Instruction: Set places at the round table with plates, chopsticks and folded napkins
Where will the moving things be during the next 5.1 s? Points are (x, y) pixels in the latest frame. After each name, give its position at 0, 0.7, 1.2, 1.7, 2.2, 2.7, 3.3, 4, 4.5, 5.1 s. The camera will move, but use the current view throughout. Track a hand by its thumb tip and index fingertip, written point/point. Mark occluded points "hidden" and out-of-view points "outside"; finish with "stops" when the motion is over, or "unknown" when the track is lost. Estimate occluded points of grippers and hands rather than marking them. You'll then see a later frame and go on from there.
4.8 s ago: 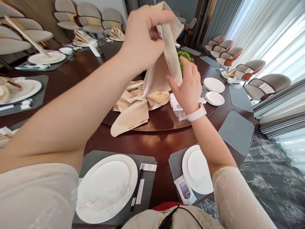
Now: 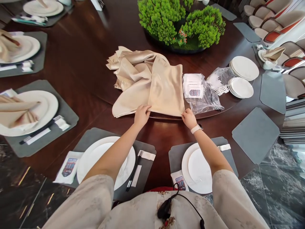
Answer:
beige satin napkin: (167, 89) (167, 94) (167, 93) (166, 101) (167, 104) (167, 104) (168, 111) (169, 107) (167, 107) (161, 116)
left hand: (148, 111)/(151, 107) (152, 113)/(148, 108) (150, 110)/(149, 99) (150, 122)/(151, 121) (153, 115)/(147, 112) (151, 116)/(152, 106) (152, 123)/(153, 121) (156, 112)/(157, 113) (157, 116)/(157, 113) (162, 97)/(162, 91)
right hand: (183, 116)/(181, 116) (183, 114)/(187, 112) (184, 110)/(184, 102) (184, 121)/(181, 122) (183, 116)/(186, 113) (186, 114)/(185, 105) (187, 123)/(183, 122) (181, 114)/(179, 115) (180, 110)/(178, 110) (177, 126)/(169, 118)

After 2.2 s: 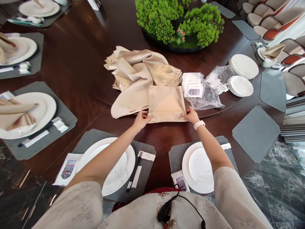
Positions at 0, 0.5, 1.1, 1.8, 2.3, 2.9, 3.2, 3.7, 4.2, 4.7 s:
beige satin napkin: (166, 104) (166, 104) (168, 111) (168, 107) (167, 107) (160, 116) (166, 119) (159, 112) (161, 112) (163, 116)
left hand: (152, 116)/(147, 113) (151, 117)/(151, 107) (151, 124)/(152, 121) (155, 112)/(157, 113) (156, 117)/(156, 113) (161, 97)/(161, 91) (168, 106)/(168, 105) unknown
right hand: (183, 116)/(186, 113) (186, 114)/(185, 104) (186, 123)/(182, 122) (180, 114)/(179, 115) (179, 110)/(178, 110) (177, 126)/(169, 118) (179, 124)/(172, 119) (166, 109)/(167, 111) (171, 108)/(172, 111) (167, 109)/(166, 102)

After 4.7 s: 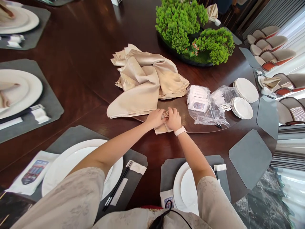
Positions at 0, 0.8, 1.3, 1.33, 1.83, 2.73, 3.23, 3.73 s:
beige satin napkin: (163, 125) (171, 115) (175, 120) (175, 120) (175, 119) (181, 182) (215, 222) outside
left hand: (166, 118)/(166, 112) (164, 118)/(166, 116) (166, 126)/(167, 127) (166, 124)/(167, 125) (168, 115)/(166, 117) (170, 136)/(171, 135) (191, 179)/(188, 178) (192, 187)/(190, 186)
right hand: (169, 118)/(169, 110) (175, 116)/(172, 111) (174, 128)/(172, 122) (175, 129)/(173, 122) (176, 119)/(175, 119) (184, 157)/(184, 153) (205, 200)/(208, 197) (215, 185)/(214, 190)

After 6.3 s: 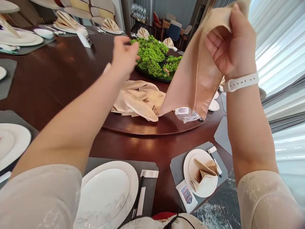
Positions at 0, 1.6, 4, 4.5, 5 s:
beige satin napkin: (198, 73) (170, 125) (170, 96) (162, 93) (156, 110)

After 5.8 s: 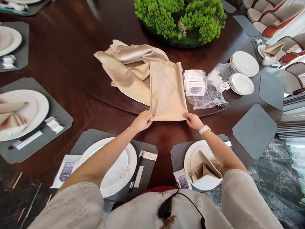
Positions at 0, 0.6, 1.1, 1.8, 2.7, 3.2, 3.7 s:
beige satin napkin: (167, 92) (166, 89) (167, 91) (167, 97) (167, 105) stops
left hand: (153, 121)/(152, 120) (154, 110)/(145, 98) (149, 109)/(151, 106) (155, 111)/(149, 104) (150, 117)/(152, 116) (152, 108)/(148, 103) (155, 111)/(157, 113)
right hand: (187, 120)/(184, 119) (184, 110)/(186, 107) (186, 113)/(184, 113) (185, 113)/(187, 110) (187, 118)/(182, 117) (185, 111)/(188, 106) (181, 115)/(178, 113)

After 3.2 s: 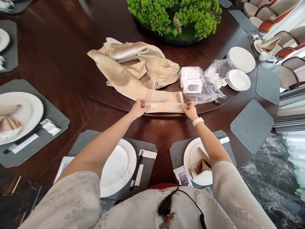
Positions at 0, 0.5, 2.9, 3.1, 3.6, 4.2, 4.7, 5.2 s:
beige satin napkin: (164, 102) (166, 102) (160, 108) (159, 109) (162, 112) (169, 103) (169, 107) (173, 105)
left hand: (150, 107)/(145, 102) (153, 110)/(155, 112) (162, 104)/(163, 100) (148, 92)/(150, 94) (161, 104)/(162, 99) (163, 110)/(166, 108) (164, 112)/(167, 108) (169, 105)/(165, 107)
right hand: (183, 109)/(186, 104) (179, 113)/(176, 111) (168, 103)/(169, 105) (167, 104)/(166, 96) (165, 107)/(160, 98) (174, 106)/(170, 101) (173, 115)/(170, 106) (177, 98)/(178, 100)

